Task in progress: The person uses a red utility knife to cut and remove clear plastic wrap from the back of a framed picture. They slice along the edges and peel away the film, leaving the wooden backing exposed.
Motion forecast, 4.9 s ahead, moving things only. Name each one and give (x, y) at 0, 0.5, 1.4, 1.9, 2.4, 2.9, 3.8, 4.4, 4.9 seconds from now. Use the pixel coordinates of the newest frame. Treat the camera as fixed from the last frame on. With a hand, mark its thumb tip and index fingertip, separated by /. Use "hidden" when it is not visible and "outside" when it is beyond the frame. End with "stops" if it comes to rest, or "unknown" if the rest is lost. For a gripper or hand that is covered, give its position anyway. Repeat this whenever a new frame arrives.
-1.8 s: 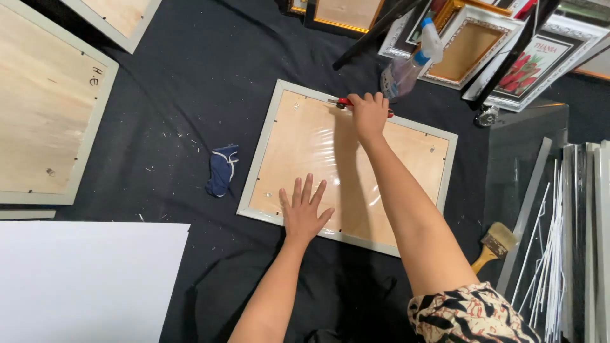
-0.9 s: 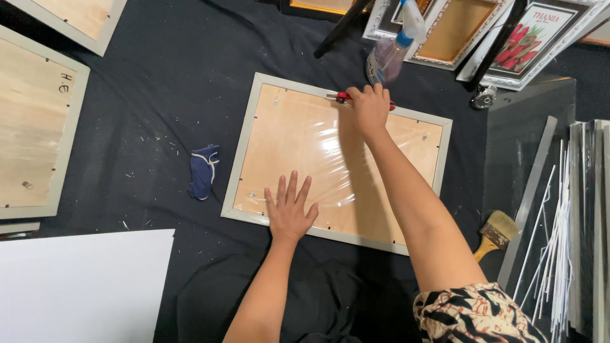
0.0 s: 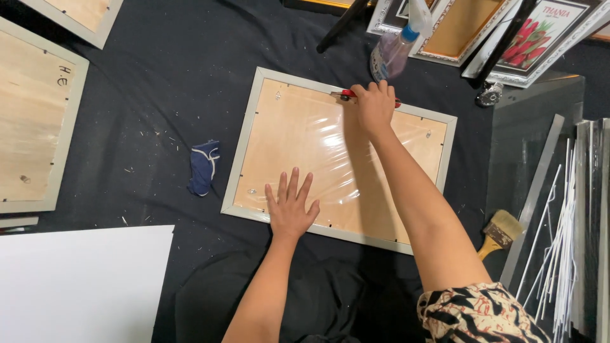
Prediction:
red utility knife: (365, 98) (332, 89) (342, 94) (351, 96) (359, 99) (385, 104) (331, 90) (346, 94) (362, 100)
right hand: (355, 97)/(355, 90) (323, 87)/(320, 80) (334, 94)/(333, 87) (343, 97)/(340, 90) (354, 97)/(348, 90) (374, 105)/(373, 96) (320, 91)/(318, 82) (335, 95)/(334, 87) (356, 100)/(351, 92)

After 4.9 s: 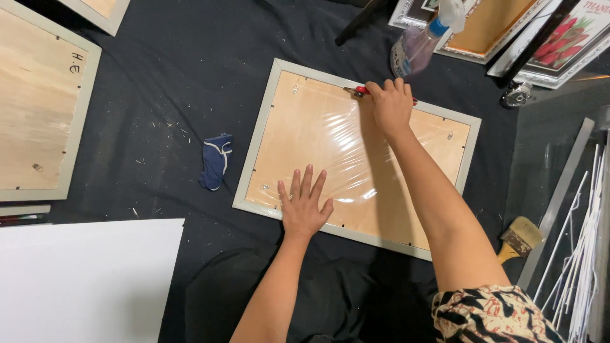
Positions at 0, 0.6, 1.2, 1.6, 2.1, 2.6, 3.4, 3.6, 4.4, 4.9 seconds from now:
red utility knife: (380, 95) (391, 98) (398, 100) (402, 101) (409, 104) (423, 97) (383, 95) (387, 97) (412, 104) (382, 90)
right hand: (374, 95)/(369, 87) (383, 97)/(378, 89) (392, 97)/(385, 93) (395, 98)/(389, 94) (402, 102)/(398, 97) (412, 94)/(411, 88) (373, 93)/(370, 86) (380, 94)/(375, 89) (401, 105)/(400, 97) (370, 89)/(372, 82)

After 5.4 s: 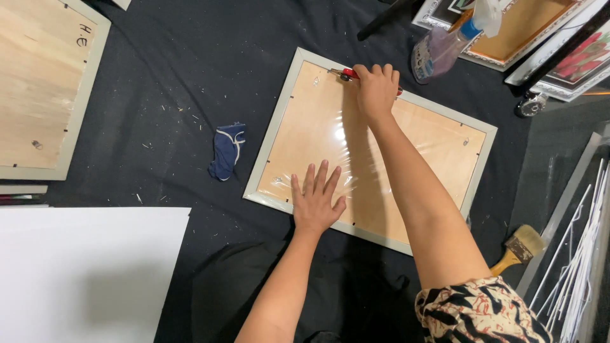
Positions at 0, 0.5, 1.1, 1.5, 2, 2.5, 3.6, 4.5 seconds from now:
red utility knife: (367, 81) (397, 90) (438, 107) (435, 108) (431, 107) (432, 106) (467, 122) (430, 109)
right hand: (356, 79)/(356, 70) (385, 88)/(385, 80) (428, 107)/(427, 98) (427, 107)/(426, 98) (421, 105)/(420, 98) (421, 103)/(420, 97) (456, 121)/(456, 113) (423, 105)/(421, 99)

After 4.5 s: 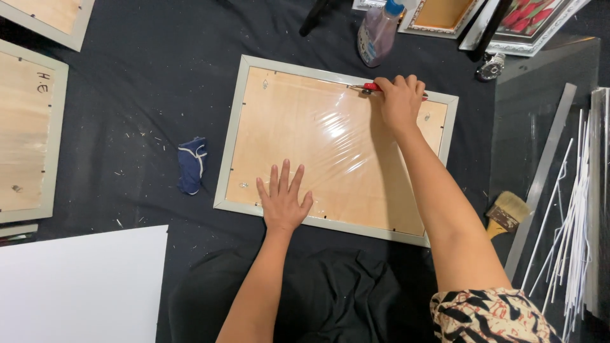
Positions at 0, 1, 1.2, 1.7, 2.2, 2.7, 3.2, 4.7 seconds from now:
red utility knife: (387, 91) (408, 92) (427, 96) (446, 99) (459, 101) (461, 103) stops
left hand: (308, 191)/(303, 165) (309, 192)/(304, 165) (309, 192)/(304, 165) (309, 191)/(303, 164) (308, 191)/(303, 164) (308, 191)/(303, 164) (308, 190)/(302, 164) (374, 213)/(373, 186)
right hand: (379, 88)/(376, 82) (401, 91)/(395, 86) (415, 96)/(413, 90) (433, 98)/(433, 92) (444, 99)/(445, 94) (450, 101)/(450, 96) stops

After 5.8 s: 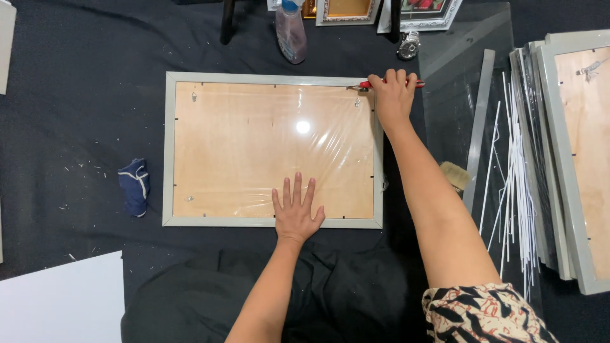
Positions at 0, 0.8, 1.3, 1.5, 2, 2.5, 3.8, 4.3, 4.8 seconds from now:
red utility knife: (385, 85) (378, 85) (384, 91) (387, 93) (398, 88) (392, 88) (410, 99) (387, 192) (391, 190)
clear plastic wrap: (274, 149) (274, 149) (274, 149) (274, 149) (274, 149) (274, 149) (274, 149) (286, 151) (235, 158)
left hand: (321, 206)/(314, 179) (321, 207)/(314, 179) (321, 208)/(315, 180) (322, 208)/(314, 180) (322, 207)/(315, 179) (322, 207)/(315, 179) (321, 206)/(316, 178) (312, 200)/(306, 185) (191, 177)/(188, 174)
right hand: (376, 82)/(373, 81) (368, 85)/(365, 81) (372, 88)/(375, 88) (377, 89)/(379, 89) (387, 84)/(386, 82) (382, 84)/(379, 81) (405, 96)/(411, 96) (386, 183)/(382, 172) (389, 179)/(388, 173)

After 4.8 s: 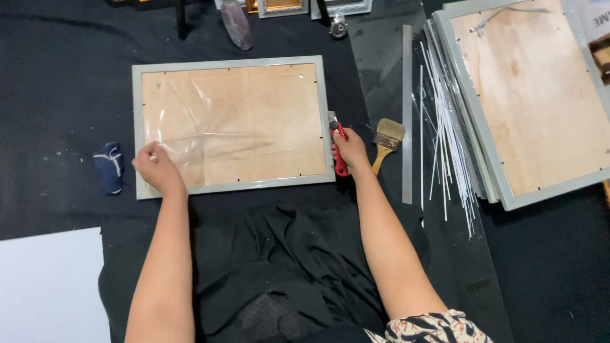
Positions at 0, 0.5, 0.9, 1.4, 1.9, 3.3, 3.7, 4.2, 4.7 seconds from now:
red utility knife: (338, 145) (327, 152) (330, 155) (333, 152) (329, 167) (323, 163) (319, 157) (317, 160) (321, 169)
clear plastic wrap: (200, 131) (181, 130) (147, 136) (58, 149) (56, 161) stops
left hand: (160, 146)/(157, 144) (200, 179)/(185, 162) (125, 165)/(126, 156) (87, 172)/(27, 163) (228, 189)/(206, 166) (268, 195)/(270, 172) (283, 197)/(295, 177) stops
right hand: (334, 134)/(335, 132) (325, 145)/(328, 148) (325, 146)/(328, 151) (329, 144)/(330, 149) (324, 145)/(322, 161) (308, 165)/(321, 162) (306, 168)/(313, 160) (320, 169)/(311, 158) (323, 177)/(312, 167)

